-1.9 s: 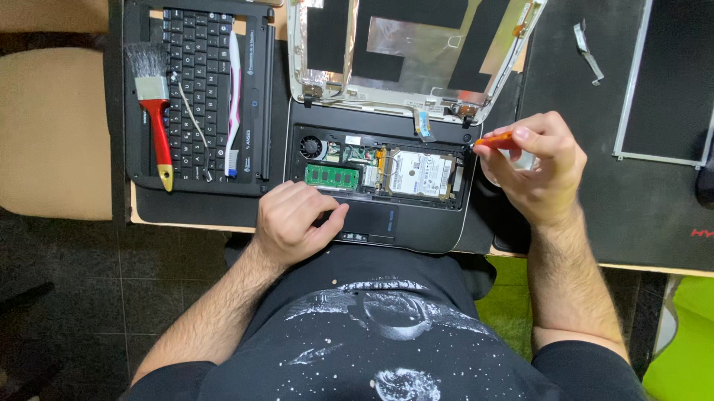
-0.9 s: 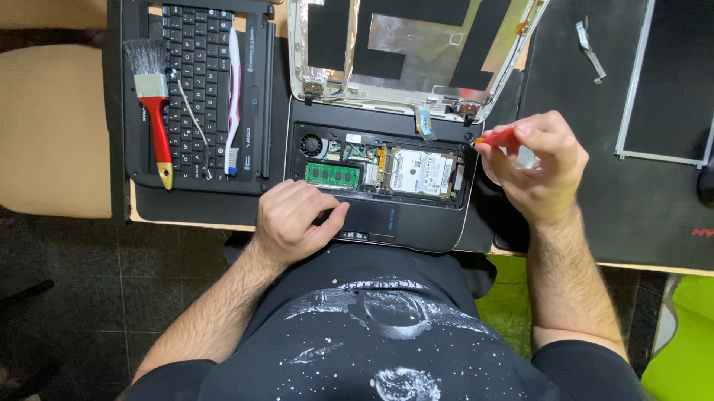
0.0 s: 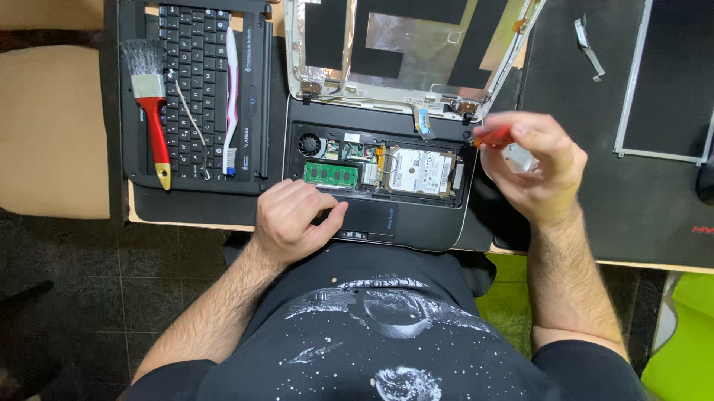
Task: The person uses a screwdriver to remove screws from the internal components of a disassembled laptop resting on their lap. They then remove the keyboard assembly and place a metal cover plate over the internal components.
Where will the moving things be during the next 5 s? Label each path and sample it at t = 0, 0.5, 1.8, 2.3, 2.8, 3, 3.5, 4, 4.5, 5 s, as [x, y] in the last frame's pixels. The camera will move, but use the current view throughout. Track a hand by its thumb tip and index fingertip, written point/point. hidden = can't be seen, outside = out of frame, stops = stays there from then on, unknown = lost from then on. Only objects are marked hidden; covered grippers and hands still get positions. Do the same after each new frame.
red and orange screwdriver: [494, 137] [497, 135] [577, 128] [583, 131] [573, 133] [574, 133] [564, 140] [563, 139] [490, 123] [435, 114]
left hand: [345, 198]/[331, 210] [345, 198]/[331, 209] [347, 197]/[335, 209] [347, 196]/[334, 208] [347, 195]/[335, 206] [348, 195]/[334, 207] [346, 194]/[335, 207] [348, 195]/[335, 208] [360, 182]/[352, 185] [373, 167]/[348, 181]
right hand: [483, 146]/[513, 133] [480, 141]/[520, 129] [558, 131]/[628, 113] [569, 133]/[628, 122] [554, 135]/[611, 124] [557, 135]/[612, 124] [543, 142]/[596, 127] [540, 141]/[591, 127] [469, 132]/[535, 91] [426, 124]/[468, 80]

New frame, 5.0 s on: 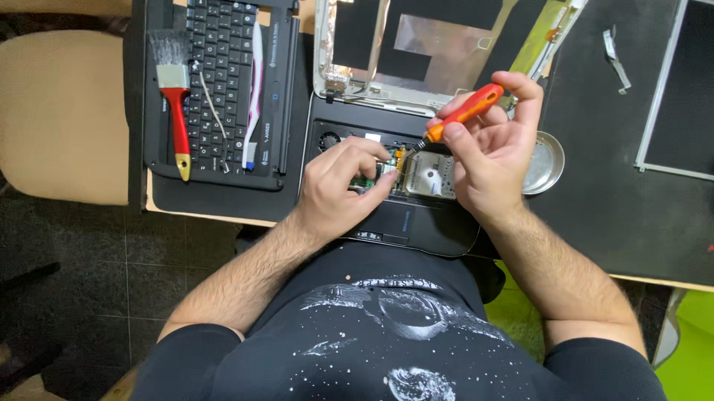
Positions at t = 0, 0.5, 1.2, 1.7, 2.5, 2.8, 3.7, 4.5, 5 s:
red and orange screwdriver: [459, 116] [448, 122] [443, 129] [443, 131] [435, 143] [429, 133] [418, 133] [409, 131] [403, 132]
left hand: [392, 167]/[367, 180] [388, 164]/[358, 184] [391, 165]/[363, 180] [390, 164]/[362, 184] [388, 163]/[363, 181] [380, 173]/[358, 178] [389, 196]/[366, 177] stops
right hand: [449, 125]/[495, 82] [436, 133]/[483, 96] [429, 140]/[476, 106] [428, 142]/[477, 108] [418, 158]/[471, 128] [414, 144]/[459, 116] [405, 143]/[445, 112] [397, 141]/[431, 111] [393, 142]/[421, 113]

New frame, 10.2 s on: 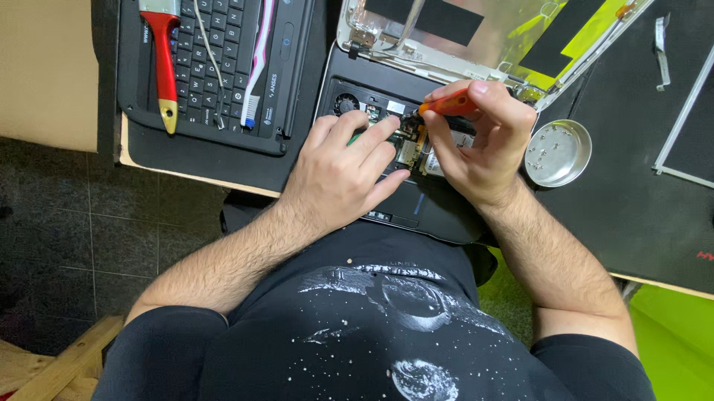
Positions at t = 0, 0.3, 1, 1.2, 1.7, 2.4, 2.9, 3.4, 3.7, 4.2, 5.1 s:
red and orange screwdriver: [446, 106] [444, 106] [447, 105] [442, 105] [424, 116] [425, 113] [427, 109] [422, 110] [422, 113] [416, 111] [446, 115]
left hand: [407, 169]/[383, 155] [407, 169]/[383, 155] [407, 169]/[383, 155] [408, 172]/[384, 153] [408, 171]/[385, 150] [409, 174]/[388, 157] [410, 176]/[388, 158] [410, 174]/[387, 158] [409, 176]/[388, 157] [412, 173]/[389, 157] [371, 184]/[347, 201]
right hand: [430, 113]/[478, 86] [429, 111]/[475, 85] [428, 112]/[478, 85] [426, 111]/[467, 89] [419, 117]/[438, 111] [417, 111]/[436, 97] [407, 111]/[433, 96] [417, 112]/[435, 99] [411, 115]/[432, 105] [407, 114]/[427, 104] [420, 123]/[459, 102]

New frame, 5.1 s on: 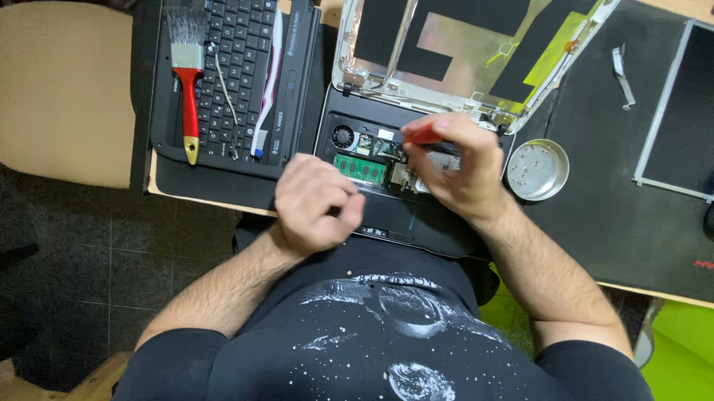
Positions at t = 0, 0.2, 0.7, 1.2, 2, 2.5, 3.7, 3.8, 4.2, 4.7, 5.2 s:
red and orange screwdriver: [423, 135] [444, 137] [480, 186] [614, 152] [609, 149] [613, 148] [437, 97] [429, 98] [419, 108] [423, 114] [424, 120]
left hand: [364, 196]/[344, 213] [358, 183]/[342, 191] [385, 177]/[359, 127] [385, 181]/[359, 128] [385, 181]/[360, 128] [382, 177]/[360, 128] [385, 161]/[371, 145] [382, 156]/[372, 141] [377, 152]/[374, 144] [379, 153]/[372, 151] [373, 149]/[369, 150]
right hand: [404, 143]/[430, 122] [424, 145]/[465, 123] [457, 187]/[484, 187] [593, 149]/[646, 151] [592, 147]/[640, 146] [593, 145]/[646, 143] [422, 109]/[471, 35] [413, 110]/[454, 49] [403, 121]/[436, 69] [405, 129]/[444, 80] [404, 133]/[444, 94]

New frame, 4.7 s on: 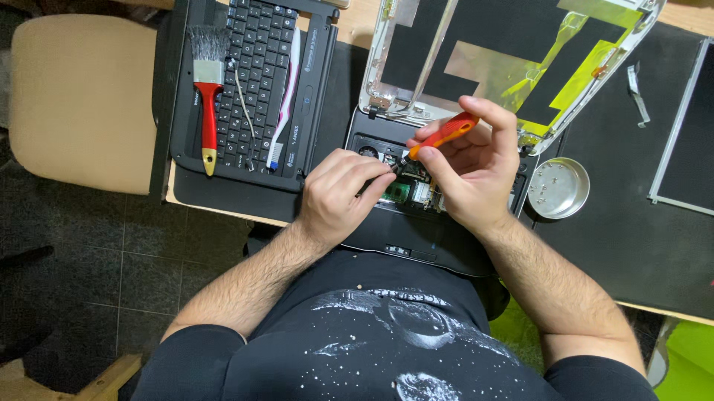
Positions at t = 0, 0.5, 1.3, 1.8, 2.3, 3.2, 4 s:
red and orange screwdriver: [440, 136] [440, 142] [434, 148] [435, 148] [433, 138] [370, 131] [370, 130]
left hand: [394, 171]/[388, 169] [389, 168]/[384, 168] [386, 167]/[383, 168] [385, 167]/[387, 166] [379, 184]/[367, 177] [381, 188]/[360, 168] [382, 190]/[362, 165]
right hand: [421, 149]/[461, 104] [420, 154]/[461, 120] [416, 163]/[463, 129] [415, 164]/[468, 123] [410, 151]/[463, 115] [359, 133]/[365, 117] [361, 132]/[367, 116]

